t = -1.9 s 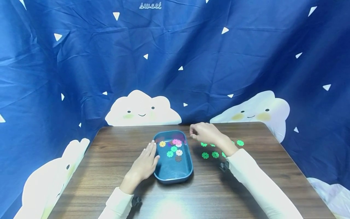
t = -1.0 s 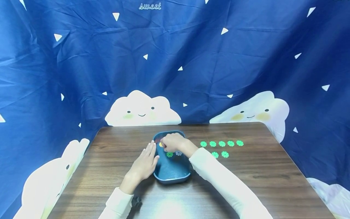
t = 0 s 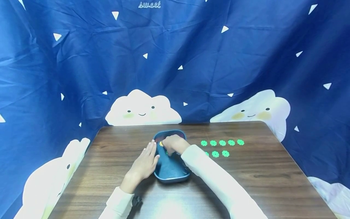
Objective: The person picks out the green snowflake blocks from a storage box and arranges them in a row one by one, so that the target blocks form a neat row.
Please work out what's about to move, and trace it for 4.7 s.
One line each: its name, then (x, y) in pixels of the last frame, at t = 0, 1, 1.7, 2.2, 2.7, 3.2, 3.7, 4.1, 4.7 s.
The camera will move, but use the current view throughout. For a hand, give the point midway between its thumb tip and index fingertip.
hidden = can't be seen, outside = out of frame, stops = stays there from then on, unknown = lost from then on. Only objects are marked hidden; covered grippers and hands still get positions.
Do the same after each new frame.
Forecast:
green snowflake block: (169, 154) (165, 148) (184, 140) (208, 137) (227, 141) (234, 148) (234, 153) stops
right hand: (172, 152) (168, 148) (186, 141) (212, 138) (232, 142) (238, 149) (238, 152) (238, 153) (233, 140)

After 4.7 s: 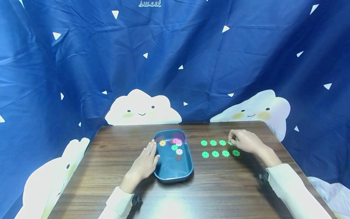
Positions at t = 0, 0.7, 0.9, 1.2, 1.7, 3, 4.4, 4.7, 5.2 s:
green snowflake block: (174, 147) (174, 147) (174, 147) (174, 147) (174, 147) hidden (171, 146) (173, 141) (187, 136)
right hand: (233, 140) (200, 134) (192, 134) (182, 136) (173, 143) (177, 147) (175, 145) (178, 141) (190, 138)

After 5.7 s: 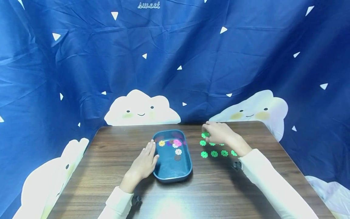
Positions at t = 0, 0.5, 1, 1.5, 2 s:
green snowflake block: (205, 135) (224, 138) (237, 144) (244, 151) (244, 151)
right hand: (210, 136) (228, 139) (241, 145) (247, 151) (247, 152)

